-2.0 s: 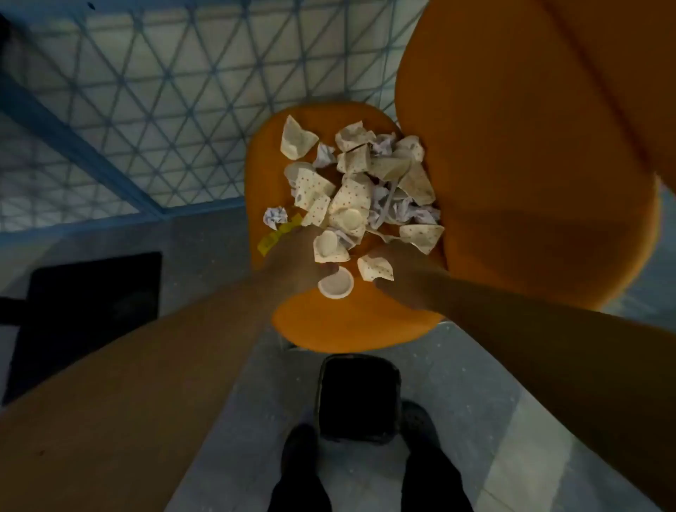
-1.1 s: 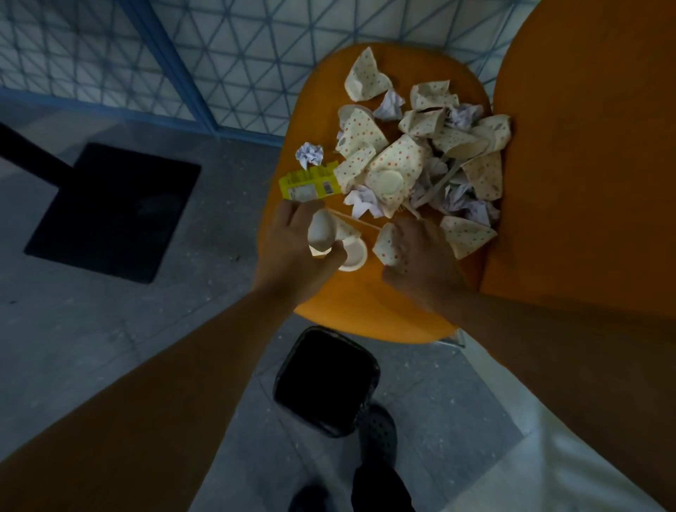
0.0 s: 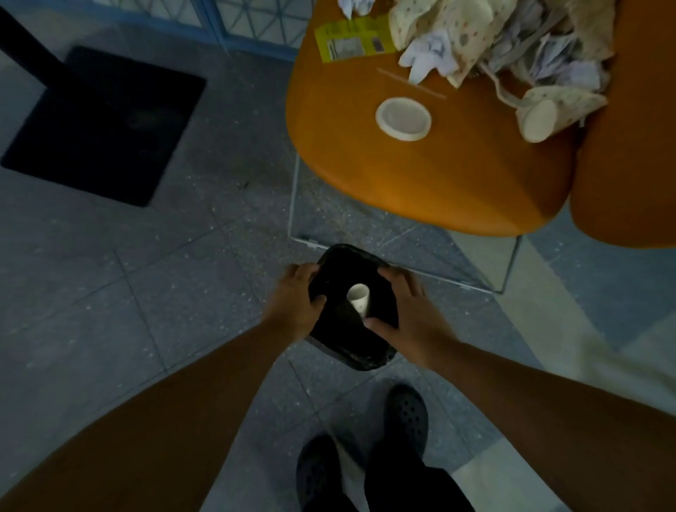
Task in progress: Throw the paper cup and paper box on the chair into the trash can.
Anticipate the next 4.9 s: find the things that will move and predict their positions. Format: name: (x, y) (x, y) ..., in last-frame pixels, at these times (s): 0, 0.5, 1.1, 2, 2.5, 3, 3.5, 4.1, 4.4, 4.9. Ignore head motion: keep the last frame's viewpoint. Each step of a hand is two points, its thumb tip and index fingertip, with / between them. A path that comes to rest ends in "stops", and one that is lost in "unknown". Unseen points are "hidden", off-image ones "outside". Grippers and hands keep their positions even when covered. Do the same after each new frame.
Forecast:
round white paper lid: (404, 118) (404, 118) (404, 118) (379, 124) (346, 243) hidden hidden hidden hidden hidden
thin wooden stick: (412, 83) (412, 83) (412, 83) (418, 98) hidden hidden hidden hidden hidden hidden
left hand: (323, 295)/(316, 265) (340, 145)/(332, 110) (437, 122)/(404, 75) (413, 135)/(367, 95) (337, 237)/(345, 214) (341, 285)/(339, 260) (349, 122)/(345, 98) (354, 36)/(326, 3) (364, 64)/(322, 23) (340, 35)/(332, 34)
right hand: (364, 319)/(381, 264) (402, 196)/(405, 151) (471, 108)/(462, 91) (455, 112)/(453, 116) (455, 228)/(455, 233) (383, 308)/(380, 281) (415, 135)/(401, 116) (404, 1)/outside outside outside

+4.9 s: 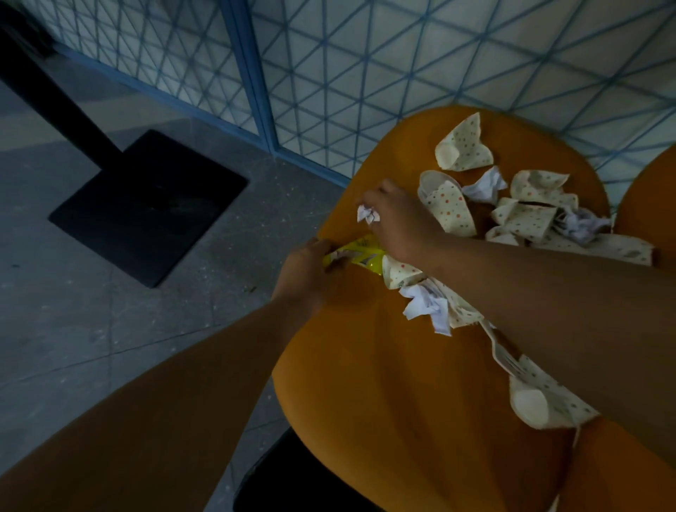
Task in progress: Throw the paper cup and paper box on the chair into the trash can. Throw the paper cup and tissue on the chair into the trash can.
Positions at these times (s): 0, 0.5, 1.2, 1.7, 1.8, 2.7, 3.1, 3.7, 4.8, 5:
flat yellow paper box: (356, 254) (300, 315) outside (304, 511) outside hidden hidden hidden hidden hidden
small crumpled paper ball: (368, 214) (385, 231) outside hidden hidden hidden hidden hidden hidden hidden
crushed dotted paper cup: (399, 272) (399, 272) (399, 272) (399, 272) (399, 272) (399, 272) (418, 263) (433, 233) outside outside
crushed dotted paper cup: (461, 307) (461, 307) (461, 307) (461, 307) (461, 307) (461, 307) (461, 287) (515, 305) (293, 470) (293, 470)
left hand: (346, 258)/(340, 249) (271, 325)/(289, 299) outside/(272, 469) outside/(303, 457) outside/(307, 461) (394, 312)/(389, 270) (415, 279)/(404, 233) (422, 254)/(422, 218) outside/(290, 504) outside/(300, 483)
right hand: (374, 216)/(358, 197) (379, 255)/(385, 208) outside outside/(349, 498) outside/(347, 502) (466, 330)/(479, 297) (454, 307)/(478, 272) (483, 291)/(533, 267) outside outside

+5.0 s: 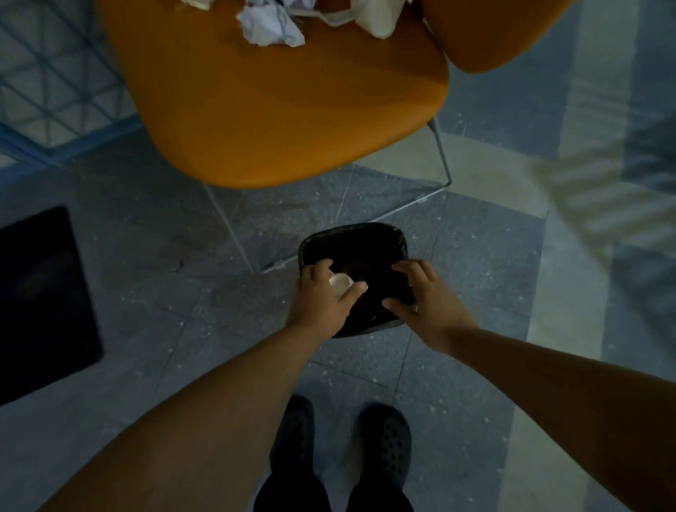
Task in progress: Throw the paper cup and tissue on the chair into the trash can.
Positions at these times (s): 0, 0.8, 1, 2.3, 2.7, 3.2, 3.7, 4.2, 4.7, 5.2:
crumpled white tissue: (269, 24) (269, 24) (269, 24) outside outside (330, 168) (348, 269) (346, 264) hidden hidden
crushed dotted paper cup: outside outside outside outside outside (379, 241) (364, 269) stops
left hand: (361, 281)/(332, 258) (282, 7)/outside outside (248, 9)/outside outside (310, 194)/(306, 178) (351, 253)/(334, 230) (329, 122)/(321, 109) outside outside
right hand: (385, 297)/(394, 263) (372, 78)/(375, 33) (349, 35)/outside outside outside (378, 248)/(381, 222) (379, 260)/(380, 223) (362, 147)/(357, 126) outside outside

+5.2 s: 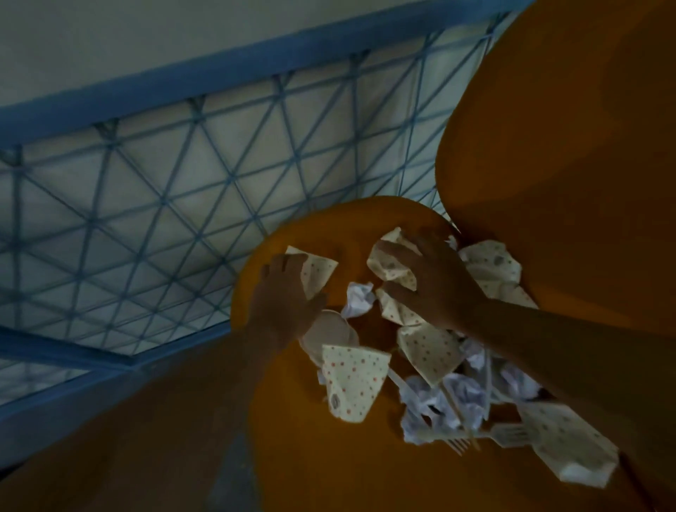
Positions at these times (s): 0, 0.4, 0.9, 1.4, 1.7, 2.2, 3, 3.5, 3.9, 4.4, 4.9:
crushed dotted paper cup: (313, 270) (308, 269) (349, 300) outside outside outside outside stops
crushed dotted paper cup: (391, 257) (386, 249) (426, 312) outside outside outside stops
flattened dotted paper cup: (354, 380) (354, 380) (354, 380) (354, 380) (354, 380) (354, 380) (354, 380) (354, 380) (354, 380) (374, 370) (387, 367)
crushed dotted paper cup: (399, 306) (399, 306) (399, 306) (399, 306) (399, 306) (399, 306) (399, 306) (399, 306) (399, 306) (400, 296) (422, 294)
left hand: (326, 289)/(302, 253) (313, 296)/(300, 264) (356, 339)/(340, 318) outside outside outside outside outside (388, 413)/(355, 354) (381, 373)/(363, 331) (392, 351)/(377, 330)
right hand: (385, 281)/(383, 240) (373, 270)/(376, 238) (416, 365)/(424, 305) outside outside outside outside outside (480, 448)/(471, 421) (420, 329)/(400, 293) (447, 316)/(437, 286)

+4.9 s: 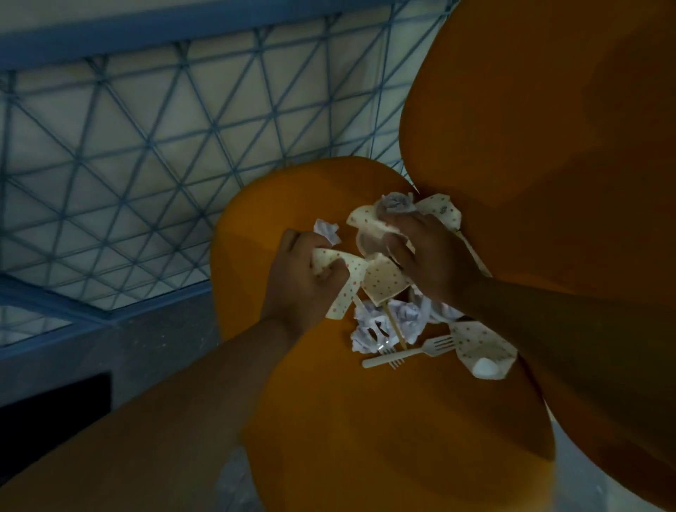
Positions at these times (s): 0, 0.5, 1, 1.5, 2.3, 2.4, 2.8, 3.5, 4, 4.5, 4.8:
flattened dotted paper cup: (340, 278) (392, 429) outside outside outside stops
crushed dotted paper cup: (372, 223) (462, 416) outside outside stops
small crumpled white tissue: (326, 231) (326, 231) (326, 231) (326, 231) (326, 231) (326, 231) (326, 231) (327, 231) (313, 212) (316, 228) (341, 287)
crumpled paper ball: (396, 204) (396, 204) (396, 204) (396, 204) (396, 204) (396, 204) (396, 204) (391, 217) (396, 221) (396, 213) (420, 274)
left hand: (343, 261)/(332, 246) (422, 443)/(404, 426) outside outside outside outside (382, 416)/(362, 376) (335, 234)/(323, 207) (321, 213)/(322, 200) (328, 228)/(324, 212) (361, 287)/(351, 268)
right hand: (388, 236)/(383, 214) (502, 447)/(485, 393) outside outside outside outside (472, 447)/(454, 399) (372, 232)/(381, 188) (379, 233)/(379, 198) (377, 232)/(379, 190) (408, 313)/(409, 258)

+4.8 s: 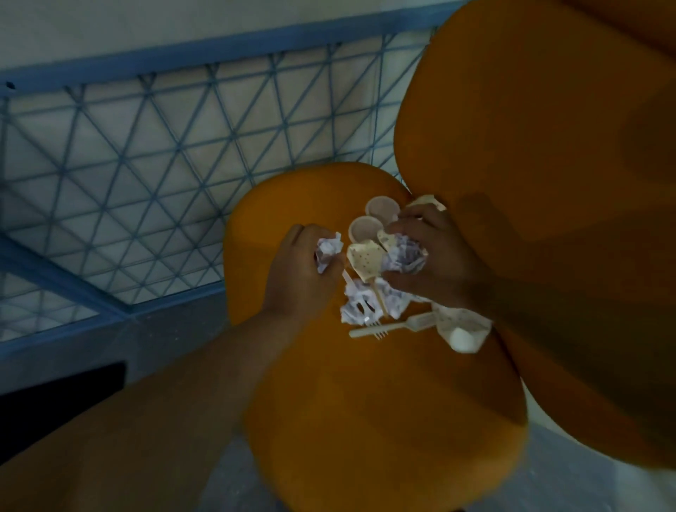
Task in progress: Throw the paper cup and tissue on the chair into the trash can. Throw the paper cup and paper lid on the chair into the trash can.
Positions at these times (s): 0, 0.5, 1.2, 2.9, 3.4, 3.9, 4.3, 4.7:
small crumpled white tissue: (327, 251) outside outside hidden hidden hidden hidden hidden
crumpled paper ball: (404, 254) outside outside hidden hidden hidden hidden hidden
pair of white paper lids: (315, 252) (315, 252) (315, 252) (315, 252) (328, 221) (328, 213) (332, 216) (329, 198)
pair of white paper lids: (373, 221) (373, 221) (373, 221) (373, 221) (368, 228) (364, 234) (357, 250) (359, 212)
left hand: (344, 250)/(336, 235) outside/(414, 504) outside (332, 242)/(303, 218) (335, 232)/(323, 206) (335, 218)/(326, 198) (340, 222)/(333, 206) (334, 205)/(326, 188)
right hand: (385, 276)/(387, 230) outside/(453, 503) outside (370, 236)/(373, 218) unknown

